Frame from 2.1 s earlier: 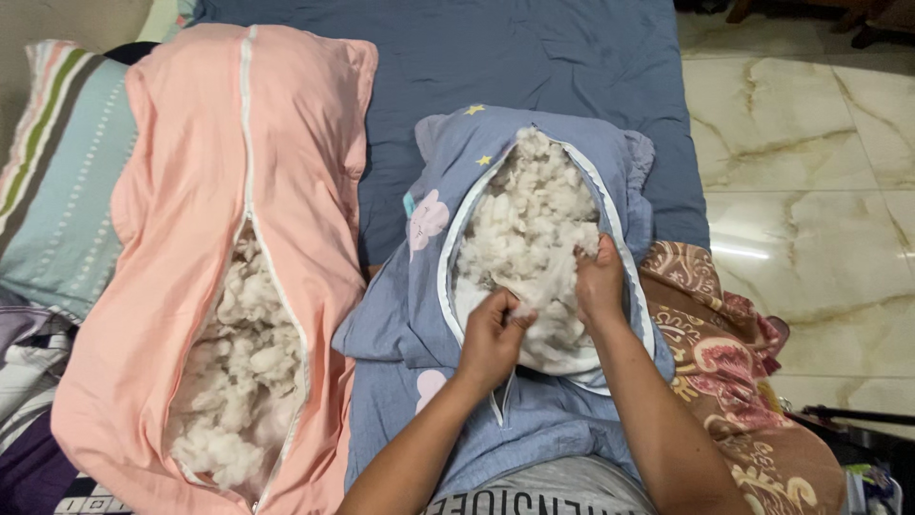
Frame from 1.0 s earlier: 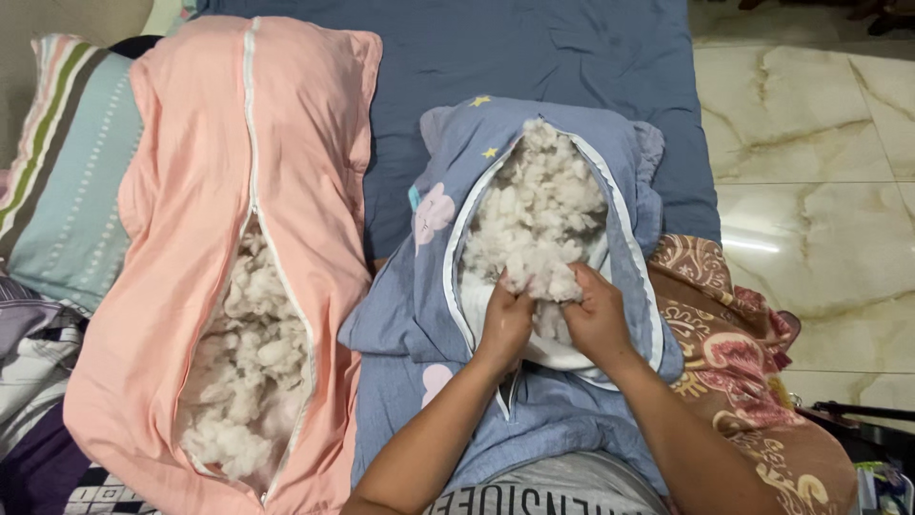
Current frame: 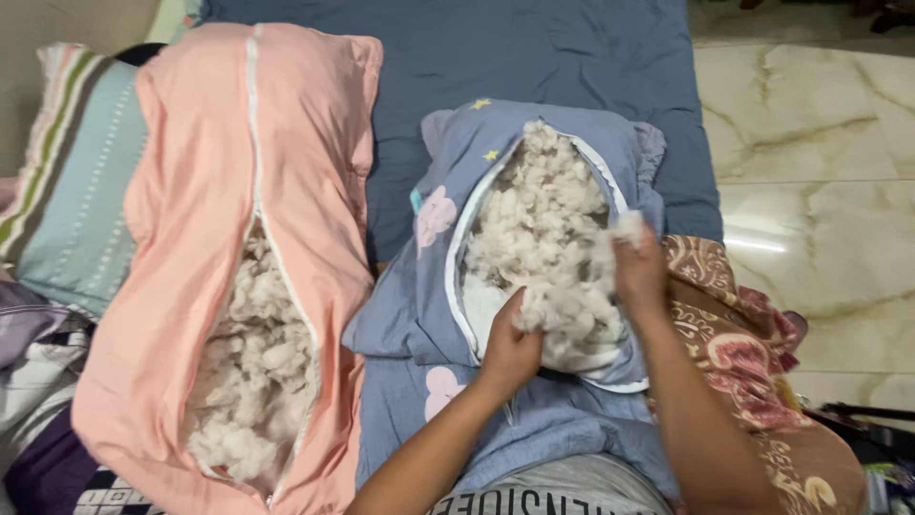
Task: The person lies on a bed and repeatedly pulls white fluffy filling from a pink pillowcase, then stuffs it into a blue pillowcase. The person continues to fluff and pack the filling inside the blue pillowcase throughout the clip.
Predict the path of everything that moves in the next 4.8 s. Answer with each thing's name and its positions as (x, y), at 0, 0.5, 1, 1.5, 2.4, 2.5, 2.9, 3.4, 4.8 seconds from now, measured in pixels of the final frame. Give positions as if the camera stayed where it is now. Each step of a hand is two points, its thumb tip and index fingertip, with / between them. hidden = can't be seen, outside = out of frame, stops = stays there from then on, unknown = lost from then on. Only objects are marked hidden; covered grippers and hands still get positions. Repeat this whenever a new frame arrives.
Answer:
loose white fluffy filling: (543, 243) (539, 228) (541, 232) (544, 231) (541, 234) (540, 234) (541, 207) (554, 217) (531, 213)
left hand: (539, 320)/(539, 287) (527, 293)/(524, 269) (538, 299)/(516, 260) (513, 261)/(519, 262) (501, 245)/(497, 250) (483, 237)/(483, 245) (497, 248)/(494, 225) (507, 277)/(508, 244) (540, 286)/(525, 248)
right hand: (609, 236)/(609, 216) (562, 295)/(549, 270) (580, 275)/(578, 248) (583, 251)/(590, 216) (555, 264)/(558, 253) (581, 255)/(581, 240) (518, 295)/(504, 254) (524, 237)/(519, 222) (545, 277)/(545, 260)

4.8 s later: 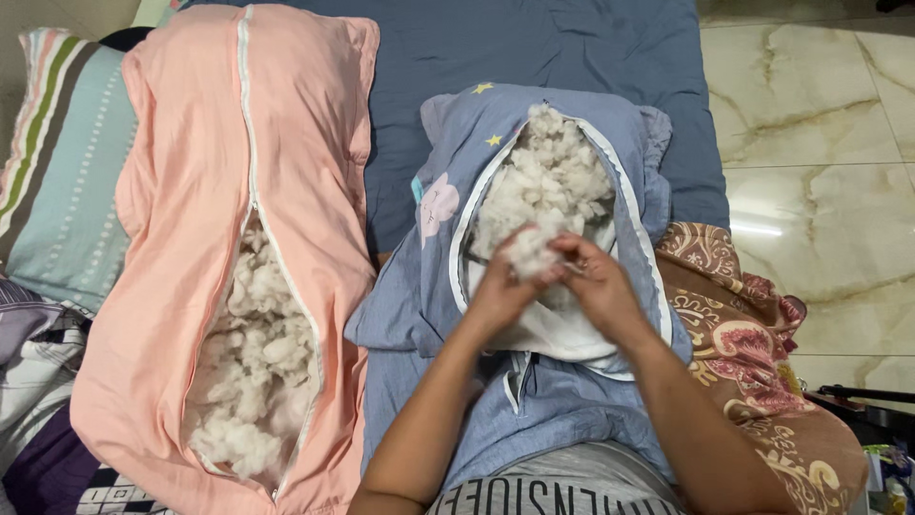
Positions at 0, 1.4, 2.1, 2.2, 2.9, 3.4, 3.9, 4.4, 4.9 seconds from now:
left hand: (550, 275)/(534, 236) (513, 265)/(542, 268) (551, 282)/(549, 260) (549, 282)/(552, 279) (531, 275)/(524, 256) (520, 269)/(532, 265) (550, 292)/(553, 261) (556, 288)/(559, 263) (547, 288)/(554, 260)
right hand: (555, 267)/(554, 249) (541, 289)/(543, 242) (589, 265)/(583, 249) (576, 282)/(567, 263) (568, 295)/(549, 270) (549, 298)/(557, 245) (579, 265)/(593, 248) (570, 276)/(579, 257) (558, 292)/(564, 267)

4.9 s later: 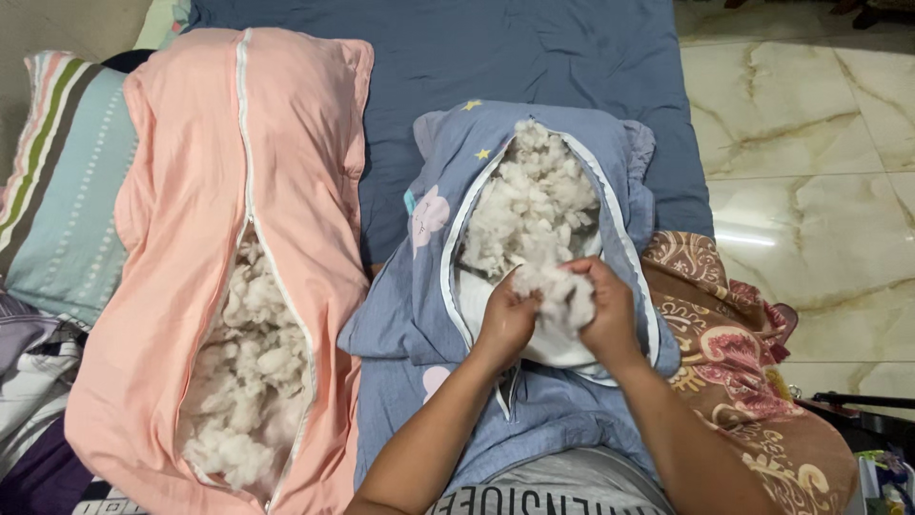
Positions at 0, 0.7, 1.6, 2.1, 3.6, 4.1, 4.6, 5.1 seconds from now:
blue pillowcase with stars and clouds: (512, 288) (512, 288) (512, 288) (512, 288) (535, 280) stops
loose white fluffy filling: (533, 217) (560, 209) (555, 215) (571, 189) (534, 161) (538, 147) stops
left hand: (545, 293)/(551, 266) (538, 293)/(538, 275) (539, 308)/(537, 273) (536, 269)/(532, 238) (510, 222)/(508, 227) (528, 236)/(524, 241) (556, 181)/(561, 174) (538, 179)/(560, 161)
right hand: (555, 297)/(559, 272) (583, 275)/(583, 233) (557, 311)/(551, 266) (620, 255)/(607, 220) (573, 232)/(559, 222) (576, 177)/(568, 172) (575, 186)/(570, 182) (581, 212)/(575, 209)

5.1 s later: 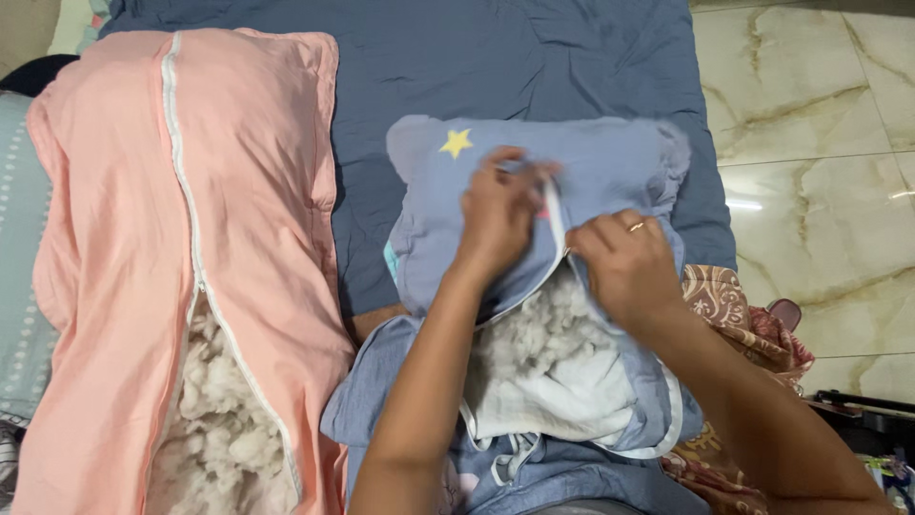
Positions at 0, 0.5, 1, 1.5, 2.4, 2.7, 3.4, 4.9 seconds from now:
blue pillowcase with stars and clouds: (529, 318) (523, 314) (527, 309) (530, 312) (509, 324) (518, 316) stops
loose white fluffy filling: (543, 326) (543, 326) (501, 322) (494, 256) (520, 259) stops
clump of white fluffy filling: (217, 469) (217, 469) (217, 469) (217, 469) (217, 469) (217, 469) (260, 432) (513, 370)
left hand: (524, 201)/(549, 178) (528, 277)/(517, 239) (446, 303)/(449, 262) (456, 308)/(457, 250) (307, 383)/(298, 352) (262, 448)/(226, 424) (292, 426)/(239, 409) (587, 418)/(506, 322)
right hand: (580, 248)/(572, 245) (560, 306)/(556, 283) (557, 327)/(525, 307) (524, 267)/(513, 258) (428, 384)/(399, 364) (278, 444)/(241, 439) (284, 396)/(262, 392) (582, 290)/(583, 257)

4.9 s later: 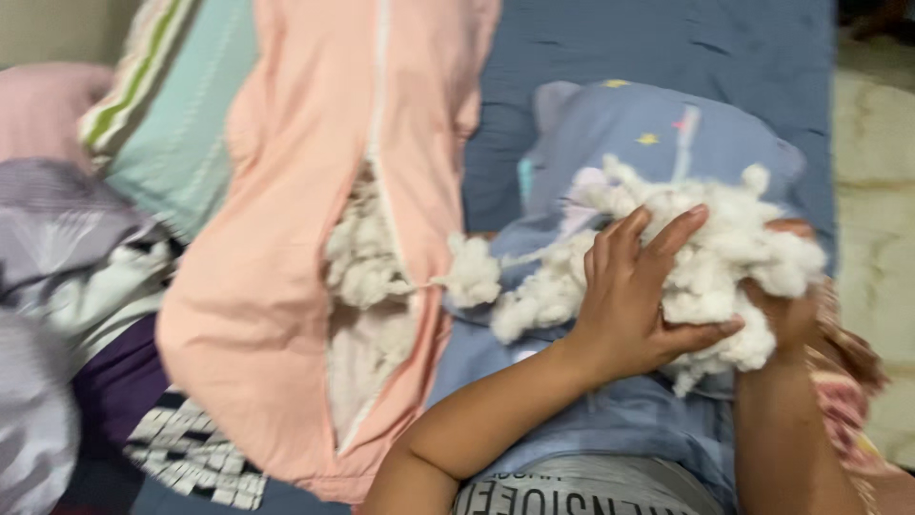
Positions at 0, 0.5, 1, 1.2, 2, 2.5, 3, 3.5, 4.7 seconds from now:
blue pillowcase with stars and clouds: (629, 286) (629, 286) (629, 286) (629, 286) (615, 271) (629, 275) (628, 271) (644, 297) (653, 301)
clump of white fluffy filling: (686, 265) (632, 299) (641, 312) (696, 308) (707, 302) (707, 302) (707, 302) (707, 321) (755, 338)
left hand: (731, 333)/(686, 228) (571, 339)/(563, 241) (562, 301)/(570, 265) (670, 319)/(655, 282) (607, 354)/(606, 332) (668, 446)/(676, 446) (608, 381)/(614, 378) (636, 426)/(634, 419) (658, 331)/(685, 310)
right hand: (708, 265)/(716, 237) (670, 305)/(672, 280) (675, 338)/(678, 313) (712, 343)/(734, 306) (665, 380)/(660, 357) (670, 395)/(643, 368) (753, 464)/(738, 435) (672, 374)/(672, 332) (672, 359)/(691, 314)

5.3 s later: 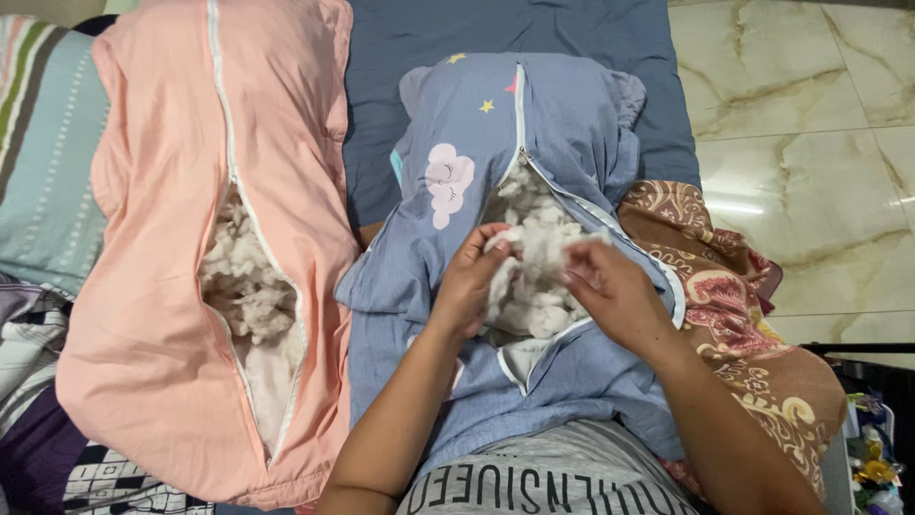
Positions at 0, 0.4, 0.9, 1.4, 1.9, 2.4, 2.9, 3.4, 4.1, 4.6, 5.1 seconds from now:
clump of white fluffy filling: (536, 272) (555, 278) (554, 279) (557, 273) (556, 275) (560, 259) (563, 270) (567, 270) (556, 261) (561, 269) (563, 267)
left hand: (506, 245)/(511, 232) (507, 257)/(504, 248) (514, 258)/(511, 252) (517, 257)/(525, 248) (503, 254)/(511, 259) (540, 269)/(537, 256) (542, 278)/(526, 275) (548, 277)/(547, 283) (555, 289)/(552, 275) (535, 271)/(533, 259) (530, 271)/(526, 262)
right hand: (561, 286)/(564, 261) (594, 239)/(593, 232) (603, 237)/(607, 224) (598, 244)/(593, 234) (601, 231)/(603, 228) (552, 273)/(552, 263) (587, 252)/(587, 238) (567, 247)/(563, 249) (574, 249)/(574, 249) (561, 281)/(555, 277) (554, 289)/(558, 262)

